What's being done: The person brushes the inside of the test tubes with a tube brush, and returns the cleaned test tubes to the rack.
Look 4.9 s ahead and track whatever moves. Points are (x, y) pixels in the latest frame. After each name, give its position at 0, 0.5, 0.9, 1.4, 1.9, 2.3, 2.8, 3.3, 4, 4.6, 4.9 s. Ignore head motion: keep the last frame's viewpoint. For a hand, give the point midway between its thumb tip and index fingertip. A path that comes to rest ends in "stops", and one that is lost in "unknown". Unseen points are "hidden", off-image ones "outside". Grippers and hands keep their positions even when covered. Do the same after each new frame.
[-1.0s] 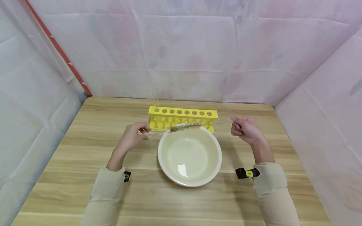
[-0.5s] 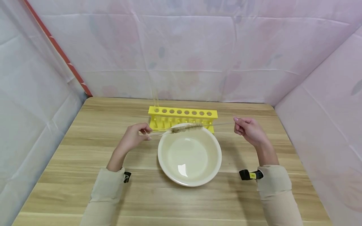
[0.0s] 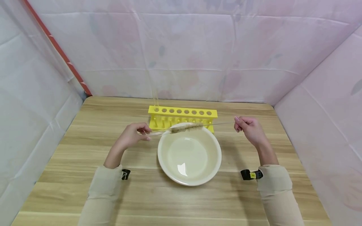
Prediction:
clear glass test tube: (158, 131) (158, 132) (158, 132) (157, 132) (150, 133) (156, 133) (156, 133) (156, 133) (156, 133) (152, 122) (148, 117)
wire tube brush with brown bristles: (197, 126) (197, 127) (199, 127) (200, 128) (210, 127) (207, 126) (204, 126) (203, 127) (203, 127) (208, 127) (207, 128)
left hand: (155, 137) (155, 136) (154, 136) (152, 137) (144, 138) (149, 137) (150, 137) (150, 138) (152, 138) (145, 132) (144, 129)
right hand: (243, 124) (246, 127) (247, 127) (247, 128) (261, 130) (258, 130) (255, 129) (252, 130) (252, 129) (257, 129) (257, 131)

